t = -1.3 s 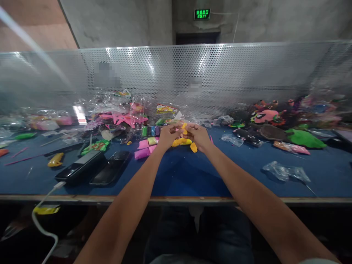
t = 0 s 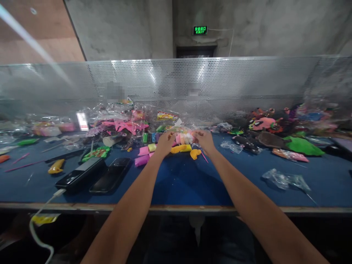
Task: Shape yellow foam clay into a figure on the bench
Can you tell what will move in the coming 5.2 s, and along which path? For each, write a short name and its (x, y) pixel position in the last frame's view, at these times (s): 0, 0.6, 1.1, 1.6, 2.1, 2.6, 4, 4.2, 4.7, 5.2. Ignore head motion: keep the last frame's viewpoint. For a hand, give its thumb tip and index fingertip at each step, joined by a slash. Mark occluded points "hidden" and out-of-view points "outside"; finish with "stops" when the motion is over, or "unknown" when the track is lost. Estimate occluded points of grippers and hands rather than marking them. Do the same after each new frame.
yellow clay figure: (176, 150) (177, 149) (177, 138) (170, 131) (172, 135) (174, 134) stops
left hand: (175, 136)/(177, 136) (175, 145)/(175, 146) (178, 142)/(174, 141) (173, 127)/(174, 132) (169, 130)/(176, 133) (173, 130)/(177, 134) (176, 130)/(178, 136) stops
right hand: (192, 134)/(192, 133) (189, 137)/(190, 135) (189, 136)/(189, 134) (189, 136)/(188, 134) (185, 138)/(190, 138) (185, 136)/(188, 137) (184, 140)/(185, 137) (185, 138)/(185, 138) (184, 137)/(187, 140) (185, 136)/(186, 137)

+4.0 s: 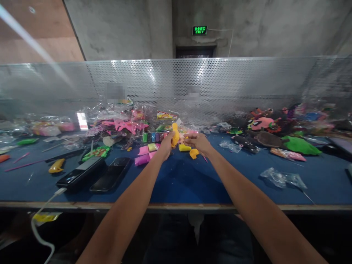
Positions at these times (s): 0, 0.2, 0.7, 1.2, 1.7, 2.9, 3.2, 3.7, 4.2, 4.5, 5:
yellow clay figure: (175, 134) (176, 134) (176, 134) (176, 135) (176, 134) (173, 135) (176, 134) (179, 136) (188, 134) (194, 134) (200, 131)
left hand: (175, 130)/(178, 136) (175, 131)/(178, 136) (175, 131)/(178, 137) (175, 132)/(178, 137) (176, 131)/(178, 137) (175, 131)/(175, 135) (178, 132)/(176, 135) (180, 132)/(183, 137) (175, 134)/(176, 135) (172, 136)/(170, 132) (176, 140)/(176, 135)
right hand: (183, 140)/(184, 137) (184, 138)/(184, 138) (183, 137)/(186, 140) (184, 136)/(186, 137) (183, 140)/(185, 138) (183, 136)/(188, 138) (182, 138)/(184, 138) (180, 141)/(182, 142) (186, 131)/(187, 134) (191, 128)/(193, 132) (197, 126)/(199, 130)

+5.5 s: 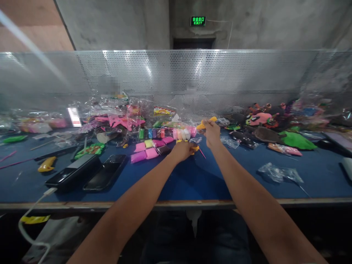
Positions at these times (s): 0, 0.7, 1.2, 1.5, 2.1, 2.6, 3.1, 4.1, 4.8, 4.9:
yellow clay figure: (206, 124) (206, 124) (189, 130) (181, 134) (180, 134) (170, 129) (172, 128) (149, 118) (141, 118) (148, 119)
yellow clay lump: (194, 149) (154, 125) (155, 145) stops
left hand: (195, 152)/(198, 149) (158, 129)/(156, 124) (163, 135)/(166, 129) (179, 130)/(183, 132) (180, 137)/(180, 131) (170, 133)/(171, 126) (183, 134)/(177, 131) (160, 119)/(155, 120) (152, 118)/(148, 120) (159, 119)/(153, 122)
right hand: (201, 119)/(203, 123) (203, 118)/(204, 123) (185, 128)/(188, 132) (181, 135)/(181, 137) (181, 132)/(183, 133) (184, 128)/(186, 131) (181, 133)/(180, 130) (178, 134)/(179, 135) (162, 139)/(156, 136) (166, 129)/(162, 128)

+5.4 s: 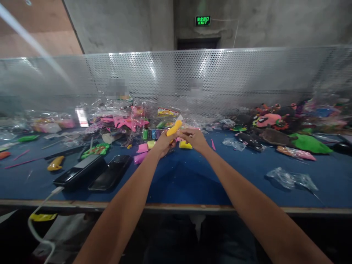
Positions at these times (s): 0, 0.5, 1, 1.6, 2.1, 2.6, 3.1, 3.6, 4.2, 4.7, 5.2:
yellow clay figure: (174, 129) (174, 128) (178, 129) (179, 130) (182, 131) (181, 131) (182, 130) (180, 129) (179, 129) stops
left hand: (182, 133)/(178, 134) (177, 136)/(177, 126) (181, 138)/(181, 125) (184, 139)/(182, 125) (186, 136)/(185, 131) (185, 136)/(184, 128) (185, 134)/(184, 129) (185, 137)/(183, 127) (184, 135)/(182, 125) stops
right hand: (177, 134)/(176, 135) (186, 131)/(186, 129) (182, 132)/(184, 134) (181, 134)/(181, 135) (183, 134)/(182, 134) (185, 131)/(184, 131) (183, 133)/(184, 134) (184, 134)/(178, 133) (184, 136)/(176, 130) (184, 140)/(177, 127) (184, 141)/(177, 126)

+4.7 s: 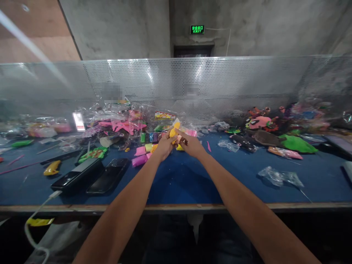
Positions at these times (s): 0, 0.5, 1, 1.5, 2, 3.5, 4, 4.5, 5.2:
yellow clay figure: (174, 131) (174, 131) (175, 130) (174, 131) (173, 131) hidden (176, 131) (177, 132) (181, 135)
left hand: (180, 137)/(178, 130) (181, 137)/(178, 127) (180, 139)/(177, 124) (176, 134)/(176, 128) (169, 125)/(174, 130) unknown
right hand: (181, 143)/(174, 130) (181, 143)/(174, 129) (181, 143)/(175, 128) (181, 145)/(173, 131) (181, 144)/(174, 130) (183, 142)/(176, 128) (182, 142)/(174, 133) (184, 136)/(181, 129) (180, 135)/(182, 128)

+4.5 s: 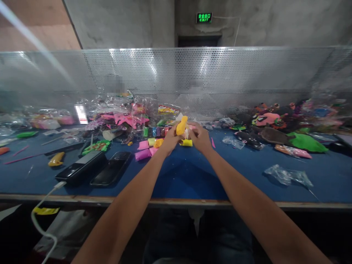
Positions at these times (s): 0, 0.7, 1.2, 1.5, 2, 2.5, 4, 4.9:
yellow clay figure: (181, 126) (185, 129) (186, 130) (186, 131) (187, 130) (185, 129) (184, 131) (187, 132)
left hand: (187, 137)/(184, 120) (184, 128)/(188, 125) (185, 130)/(186, 124) (184, 128)/(187, 125) (182, 128)/(188, 124) (183, 129)/(184, 122) (184, 128)/(184, 123) (187, 130)/(187, 123)
right hand: (188, 130)/(186, 123) (185, 129)/(186, 123) (183, 130)/(186, 123) (185, 129)/(186, 124) (186, 127)/(185, 125) (185, 128)/(183, 126) (184, 133)/(181, 132) (181, 133)/(181, 134)

